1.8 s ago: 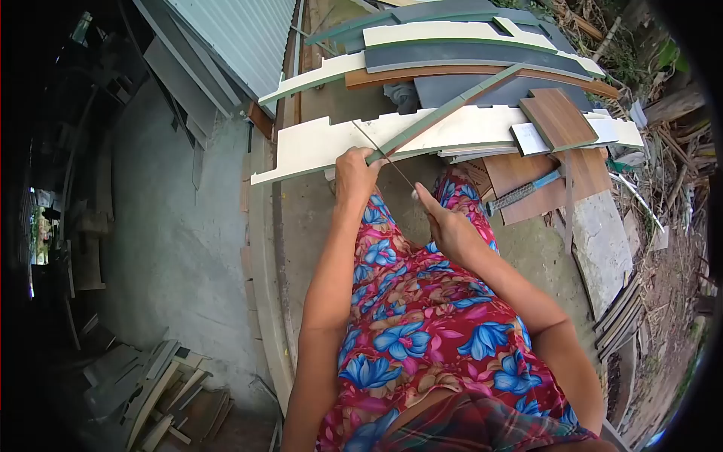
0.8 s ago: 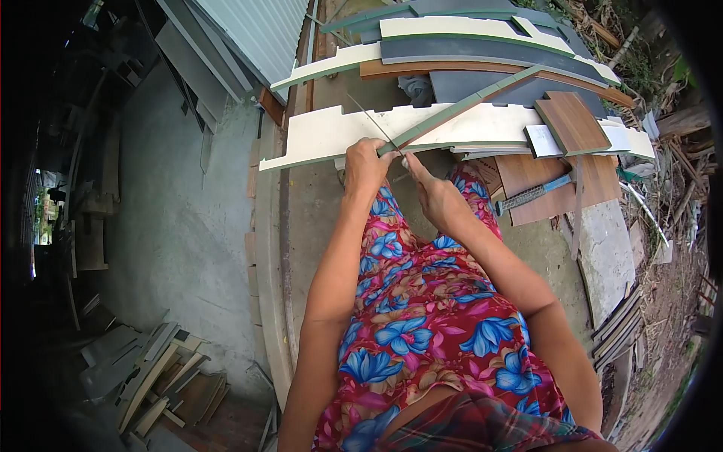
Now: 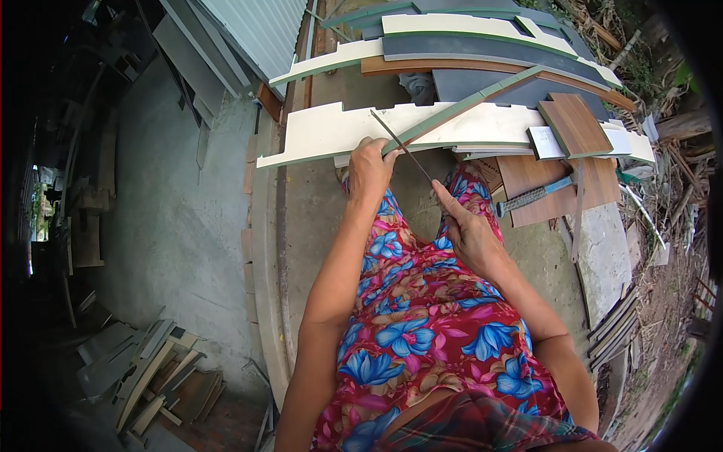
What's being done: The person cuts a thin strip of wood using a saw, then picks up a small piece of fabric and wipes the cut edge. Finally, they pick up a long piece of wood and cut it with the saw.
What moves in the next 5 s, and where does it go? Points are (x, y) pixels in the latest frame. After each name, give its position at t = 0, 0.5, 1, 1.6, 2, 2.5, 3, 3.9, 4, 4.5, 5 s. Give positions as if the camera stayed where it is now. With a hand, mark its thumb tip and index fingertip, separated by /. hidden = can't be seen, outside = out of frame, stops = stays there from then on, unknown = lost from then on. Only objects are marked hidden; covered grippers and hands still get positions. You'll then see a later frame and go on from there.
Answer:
narrow-bladed hand saw: (417, 164) (416, 165) (407, 152) (417, 159) (391, 129) (396, 137) (420, 164) (398, 135) (413, 153) (399, 137) (466, 144)
right hand: (452, 222)/(439, 183) (451, 224)/(438, 186) (438, 211)/(429, 168) (447, 218)/(438, 173) (422, 178)/(411, 140) (432, 191)/(418, 149) (455, 223)/(441, 180) (419, 186)/(416, 144) (436, 219)/(434, 172) (433, 193)/(420, 150) (492, 206)/(487, 165)

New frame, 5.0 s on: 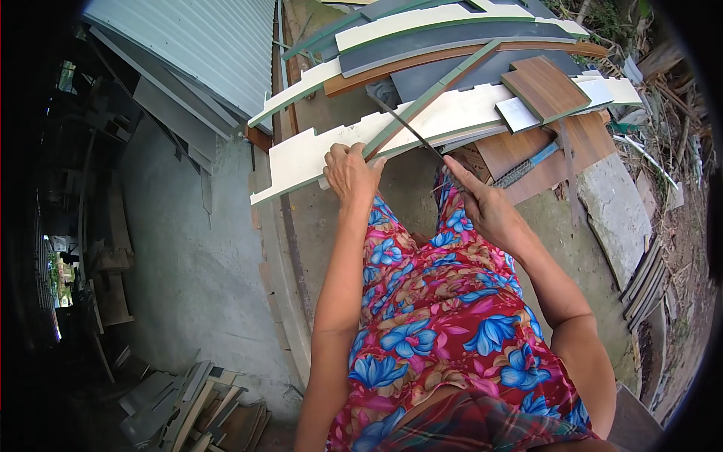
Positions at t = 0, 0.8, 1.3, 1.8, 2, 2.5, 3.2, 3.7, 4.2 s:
narrow-bladed hand saw: (425, 142) (415, 155) (374, 122) (392, 136) (380, 125) (394, 136) (450, 131) (443, 137) (446, 142)
left hand: (380, 162)/(362, 146) (385, 144)/(376, 134) (385, 145)/(378, 135) (388, 147)/(382, 136) (388, 147)/(382, 136) (389, 148)/(382, 138) (388, 148)/(380, 135) (386, 148)/(376, 133) (406, 130)/(399, 117)
right hand: (466, 197)/(450, 157) (456, 203)/(439, 168) (413, 158)/(393, 126) (437, 179)/(415, 144) (423, 167)/(403, 133) (436, 181)/(416, 146) (494, 204)/(480, 160) (481, 187)/(470, 150) (482, 189)/(472, 154)

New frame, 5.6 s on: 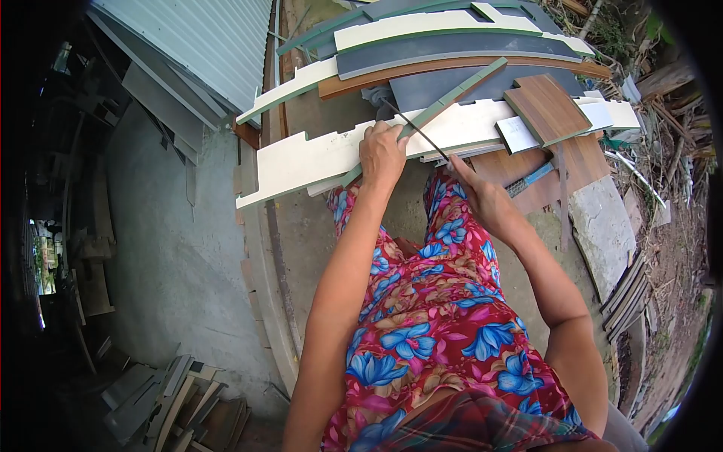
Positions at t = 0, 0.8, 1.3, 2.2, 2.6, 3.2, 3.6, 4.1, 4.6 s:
narrow-bladed hand saw: (433, 145) (414, 128) (450, 163) (492, 138) (464, 144) (468, 153) (471, 157) (459, 145) (449, 140)
left hand: (404, 140)/(398, 127) (403, 139)/(398, 125) (402, 140)/(397, 127) (392, 150)/(386, 137) (423, 133)/(413, 114) stops
right hand: (467, 188)/(454, 154) (445, 164)/(433, 133) (481, 212)/(471, 178) (519, 209)/(513, 168) (493, 193)/(485, 156) (495, 202)/(489, 167) (500, 211)/(494, 173) (488, 190)/(481, 157) (473, 185)/(469, 155)

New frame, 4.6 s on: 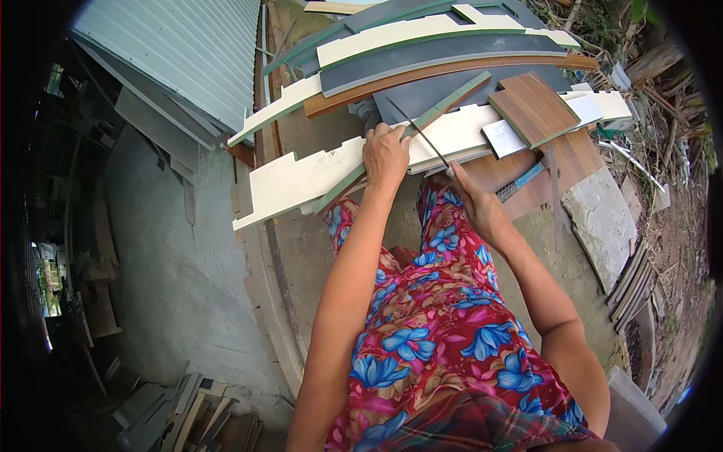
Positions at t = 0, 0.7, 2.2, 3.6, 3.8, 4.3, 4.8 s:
thin green-edged wood strip: (404, 134) (403, 136) (404, 135) (395, 144) stops
narrow-bladed hand saw: (435, 149) (443, 163) (442, 158) (467, 160) (465, 161) (454, 152) (454, 158)
right hand: (462, 192)/(456, 162) (471, 210)/(464, 177) (470, 201)/(463, 168) (494, 210)/(489, 176) (492, 212)/(487, 178) (481, 196)/(475, 165) (477, 200)/(474, 169)

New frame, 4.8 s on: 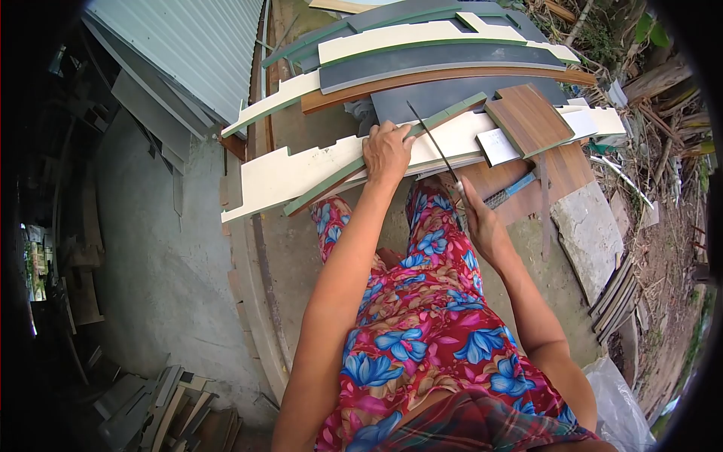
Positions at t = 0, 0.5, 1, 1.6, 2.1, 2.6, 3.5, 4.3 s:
thin green-edged wood strip: (386, 148) (386, 148) (385, 147) (383, 147) (375, 156) stops
narrow-bladed hand saw: (447, 163) (419, 122) (420, 122) (476, 181) (467, 166) (463, 169) (461, 178) (444, 140)
right hand: (468, 206)/(466, 174) (445, 157)/(441, 134) (445, 155)/(438, 130) (498, 242)/(498, 204) (485, 216)/(484, 183) (481, 216)/(481, 185) (475, 219)/(477, 187) (466, 180)/(463, 148)

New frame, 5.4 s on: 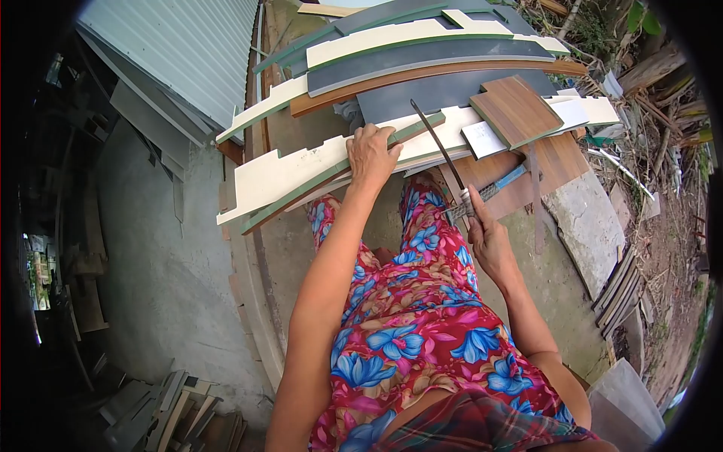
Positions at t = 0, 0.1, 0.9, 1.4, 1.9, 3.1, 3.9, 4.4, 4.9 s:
narrow-bladed hand saw: (452, 167) (453, 172) (437, 152) (434, 152) (413, 121) (411, 120) (426, 138) (411, 117) (442, 165)
left hand: (400, 146)/(392, 132) (408, 143)/(400, 129) (412, 138)/(407, 129) stops
right hand: (471, 222)/(472, 188) (473, 223)/(473, 191) (459, 198)/(458, 165) (454, 198)/(454, 165) (434, 156)/(431, 127) (435, 151)/(430, 127) (446, 175)/(443, 147) (431, 150)/(429, 123) (461, 211)/(460, 179)

